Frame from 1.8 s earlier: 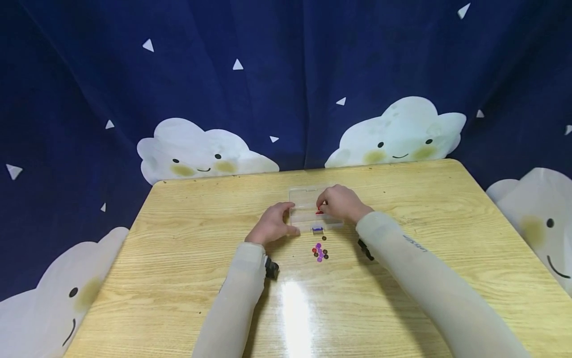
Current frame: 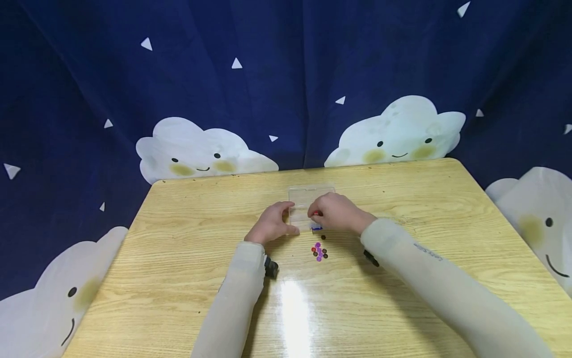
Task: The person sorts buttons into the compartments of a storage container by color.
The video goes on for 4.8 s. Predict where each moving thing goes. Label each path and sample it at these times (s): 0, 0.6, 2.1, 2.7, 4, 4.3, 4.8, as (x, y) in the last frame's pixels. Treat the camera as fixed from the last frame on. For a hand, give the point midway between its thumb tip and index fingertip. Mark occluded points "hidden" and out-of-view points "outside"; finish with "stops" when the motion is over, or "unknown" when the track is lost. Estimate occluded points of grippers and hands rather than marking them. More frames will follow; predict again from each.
right hand: (313, 217) (308, 229) (317, 250) (318, 249) (316, 250) (317, 250) (318, 243)

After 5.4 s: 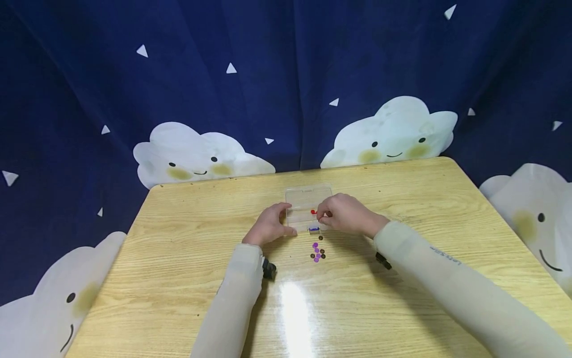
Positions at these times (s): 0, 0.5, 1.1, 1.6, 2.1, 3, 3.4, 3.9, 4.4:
right hand: (322, 222) (321, 221) (323, 215) (325, 208) stops

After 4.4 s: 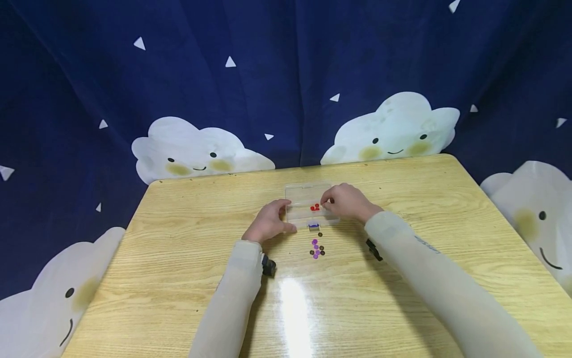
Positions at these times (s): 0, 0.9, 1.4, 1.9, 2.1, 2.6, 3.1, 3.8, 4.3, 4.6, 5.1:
right hand: (325, 205) (322, 214) (315, 227) (313, 248) (313, 253) (314, 253) (314, 253) (313, 253) (310, 250) (310, 249) (313, 243)

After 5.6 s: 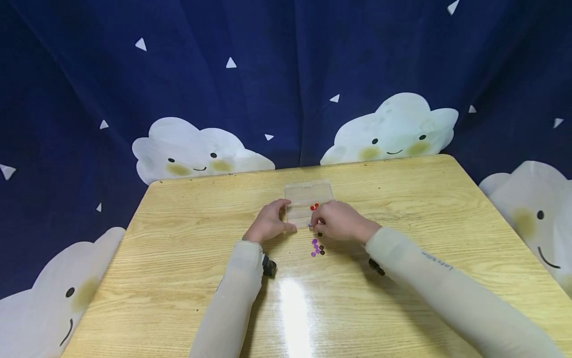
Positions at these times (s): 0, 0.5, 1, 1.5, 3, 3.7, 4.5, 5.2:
dark brown button: (311, 228) (315, 219) (309, 214) (302, 213) (292, 216) stops
right hand: (316, 228) (318, 220) (312, 215) (305, 213) (295, 217) (293, 216) (305, 219) (324, 232)

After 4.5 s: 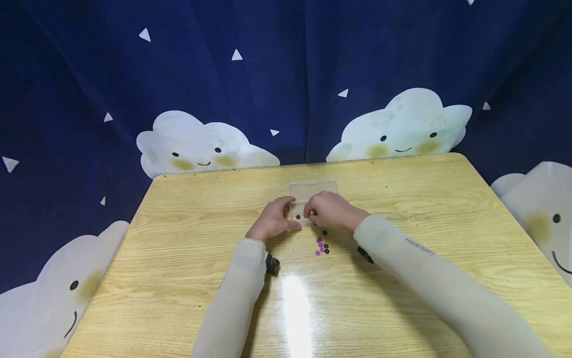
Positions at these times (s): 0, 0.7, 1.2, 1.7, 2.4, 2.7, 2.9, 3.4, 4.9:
dark brown button: (324, 233) (324, 233) (324, 233) (324, 231) (322, 231) (321, 230) (321, 230) (322, 230) (319, 223)
right hand: (310, 218) (330, 231) (333, 232) (331, 232) (328, 233) (327, 233) (326, 233) (327, 234) (322, 225)

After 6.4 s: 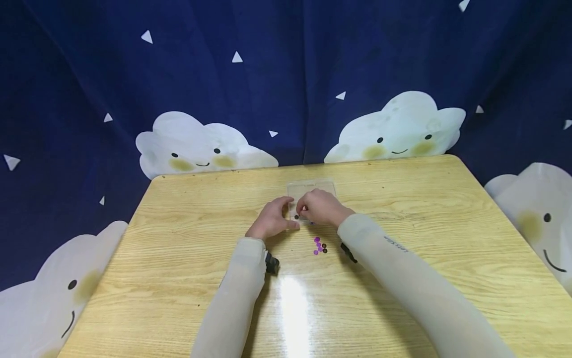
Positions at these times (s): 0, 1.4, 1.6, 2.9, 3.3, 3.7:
right hand: (302, 213) (303, 214) (303, 214) (321, 237) (325, 241) (325, 244)

